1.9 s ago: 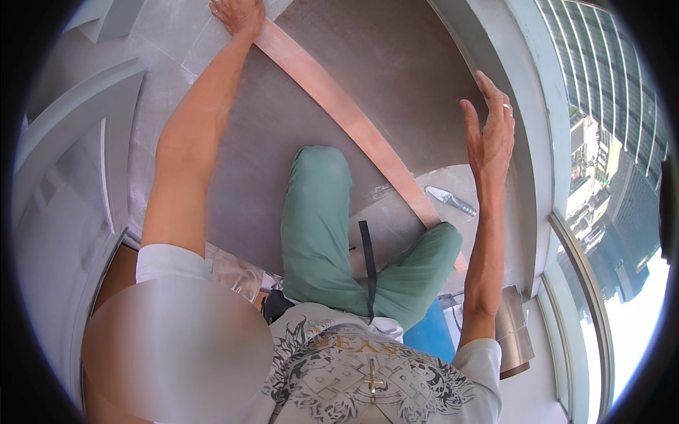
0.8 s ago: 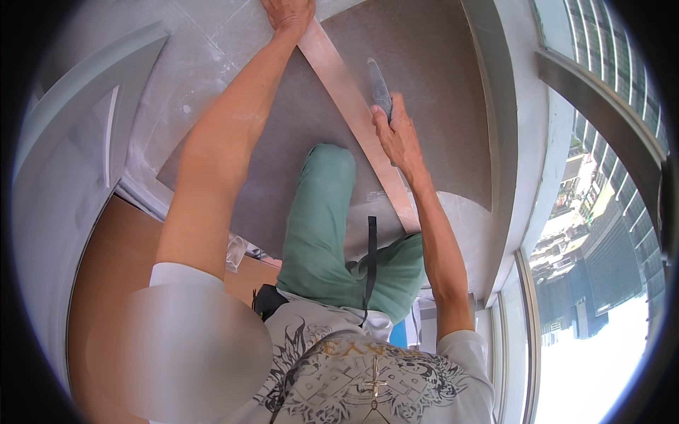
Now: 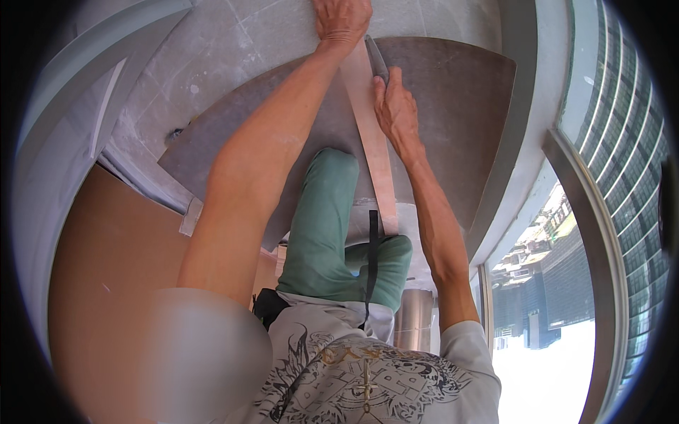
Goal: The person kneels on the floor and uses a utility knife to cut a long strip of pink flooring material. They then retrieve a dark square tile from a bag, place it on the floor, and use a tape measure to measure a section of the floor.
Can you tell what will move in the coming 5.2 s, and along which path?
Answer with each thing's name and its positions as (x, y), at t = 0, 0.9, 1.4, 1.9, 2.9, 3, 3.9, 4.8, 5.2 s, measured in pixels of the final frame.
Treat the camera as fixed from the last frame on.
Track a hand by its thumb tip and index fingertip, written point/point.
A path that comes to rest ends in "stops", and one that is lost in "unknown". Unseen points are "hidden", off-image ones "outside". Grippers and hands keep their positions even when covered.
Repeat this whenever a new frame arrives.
utility knife: (379, 64) (373, 71) (387, 78) (376, 63) (387, 131) (390, 130) hidden (392, 208) (394, 214)
long pink wooden strip: (370, 129) (377, 152) (375, 141) (373, 139) (371, 135) (370, 134) (372, 132) (371, 148) (368, 148)
right hand: (379, 81)/(387, 83) (376, 94)/(381, 92) (385, 102)/(392, 102) (376, 79)/(384, 82) (386, 139)/(392, 140) (385, 135)/(391, 137) (386, 149)/(388, 149) (393, 218)/(396, 218) (396, 225)/(399, 225)

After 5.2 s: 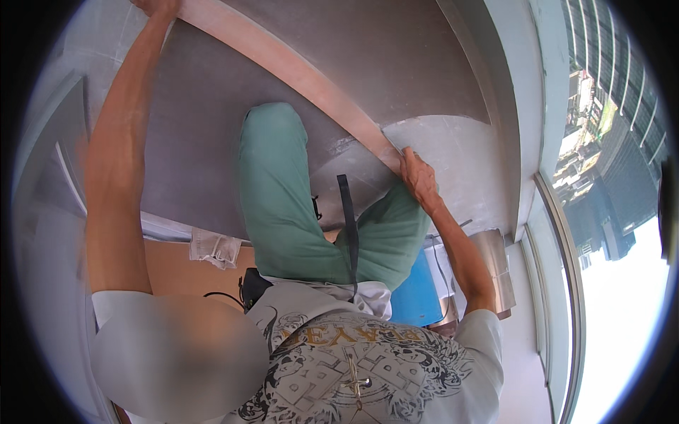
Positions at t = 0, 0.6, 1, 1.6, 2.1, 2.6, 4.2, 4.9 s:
utility knife: (395, 146) outside outside outside outside outside (408, 157) (422, 154)
long pink wooden strip: (310, 83) (272, 62) (261, 58) (266, 61) (268, 61) (277, 68) hidden (313, 77)
right hand: (404, 159)/(408, 158) (244, 14)/(259, 9) (232, 6)/(247, 2) (226, 8)/(240, 5) (228, 8)/(240, 5) (230, 10)/(240, 6) (413, 163)/(418, 160) (429, 60)/(440, 42)

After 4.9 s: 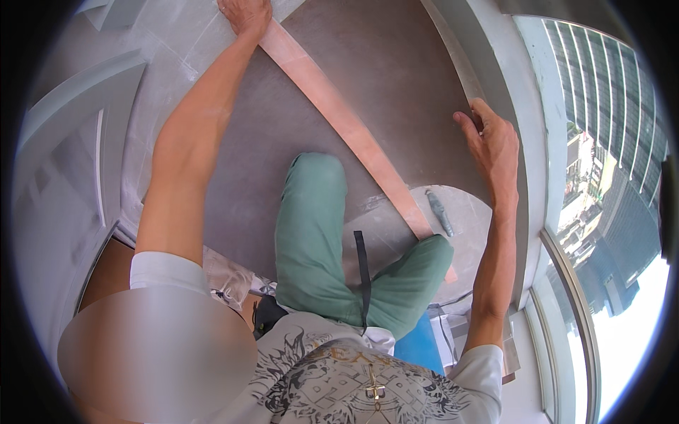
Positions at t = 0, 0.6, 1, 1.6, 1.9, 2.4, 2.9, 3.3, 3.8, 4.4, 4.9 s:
long pink wooden strip: (355, 134) (358, 136) (360, 138) (371, 146) (371, 145) (351, 137) (375, 151) (438, 92) (406, 32) (347, 117) (347, 117)
large grey flooring sheet: (313, 136) (300, 134) (282, 130) stops
white canvas tool bag: (228, 278) (228, 278) (228, 278) (228, 278) (228, 278) (228, 278) (228, 278) (228, 278) (228, 278) (225, 285) (227, 293)
left hand: outside outside outside outside outside (212, 193)/(202, 182) (236, 224)/(214, 223) (227, 237)/(213, 236) (219, 301)/(215, 297) (244, 289)/(241, 288) (262, 293)/(262, 289)
right hand: (458, 121)/(467, 107) (395, 201)/(391, 179) (480, 171)/(499, 152) (494, 265)/(509, 254) (455, 263)/(468, 251) (387, 200)/(404, 173) (413, 215)/(422, 187) (452, 158)/(474, 132) (474, 132)/(487, 111) (370, 130)/(364, 106) (351, 150)/(340, 130)

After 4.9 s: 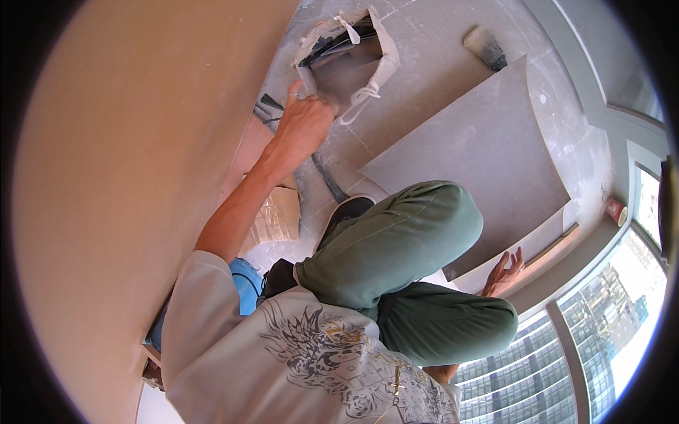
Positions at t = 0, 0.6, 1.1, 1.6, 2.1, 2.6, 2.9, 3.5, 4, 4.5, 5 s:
left hand: (319, 121)/(326, 123) (334, 74)/(335, 68) (339, 105)/(334, 92) (335, 95)/(326, 83) (332, 97)/(334, 91) (327, 88)/(325, 81) (326, 89)/(319, 81) (329, 83)/(325, 76) (329, 85)/(329, 86) (331, 67)/(323, 50) (333, 65)/(333, 50)
right hand: (507, 253)/(520, 248) (506, 241)/(516, 235) (506, 250)/(514, 243) (505, 255)/(512, 248) (502, 251)/(509, 242) (499, 249)/(504, 241) (498, 248)/(502, 241) (494, 246)/(498, 238) stops

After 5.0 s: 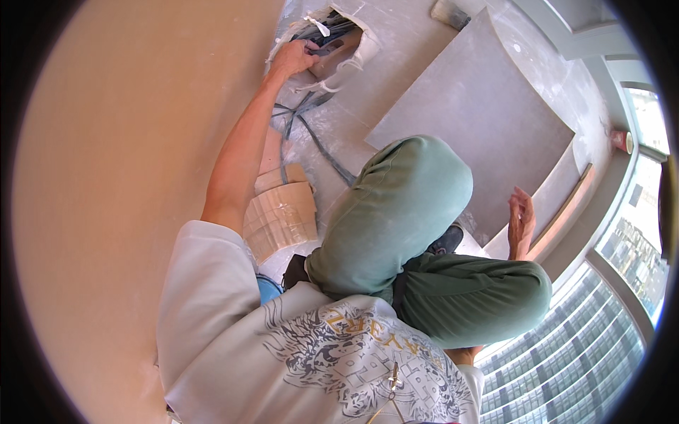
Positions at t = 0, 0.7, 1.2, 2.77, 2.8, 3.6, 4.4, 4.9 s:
white canvas tool bag: (327, 49) (327, 49) (327, 49) (327, 49) (327, 49) (327, 49) (327, 49) (346, 59)
wooden hand plane: (335, 47) (335, 47) (335, 47) (319, 38) (318, 38) (321, 64) (332, 149) (332, 149)
left hand: (319, 62)/(316, 49) (312, 52)/(315, 37) (306, 52)/(303, 43) (322, 42)/(309, 34) (318, 42)/(306, 35) (314, 70)/(294, 50) (320, 129)/(295, 109) (297, 61)/(298, 50)
right hand: (515, 198)/(516, 191) (515, 198)/(515, 191) (514, 198)/(514, 191) (513, 204)/(515, 196) (512, 203)/(514, 195) (512, 190)/(511, 179) (499, 151)/(492, 139) (507, 147)/(501, 134)

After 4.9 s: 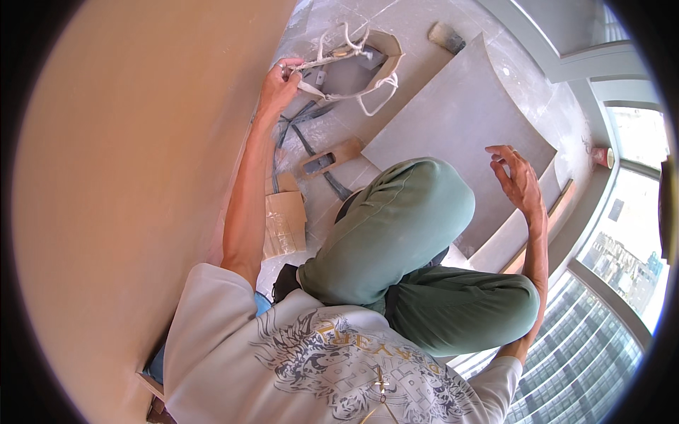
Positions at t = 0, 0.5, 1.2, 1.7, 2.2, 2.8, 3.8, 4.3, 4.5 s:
white canvas tool bag: (348, 68) (343, 59) (343, 59) (343, 59) (343, 59) (343, 59) (342, 56) (331, 57) (331, 57)
dark square of sandpaper: hidden hidden hidden hidden hidden (324, 54) (461, 172) (470, 183) (480, 177)
left hand: (301, 65)/(303, 55) (358, 67)/(359, 49) (338, 61)/(337, 38) (348, 65)/(352, 45) (328, 61)/(334, 46) (309, 51)/(308, 43) (319, 38)/(315, 25) (348, 63)/(348, 39) (341, 58)/(343, 47)
right hand: (497, 158)/(491, 146) (500, 158)/(495, 146) (508, 163)/(504, 152) (514, 167)/(511, 155) (515, 166)/(511, 156) (511, 161)/(507, 151) (467, 172)/(468, 173) (471, 186)/(475, 189) (476, 190)/(481, 194)

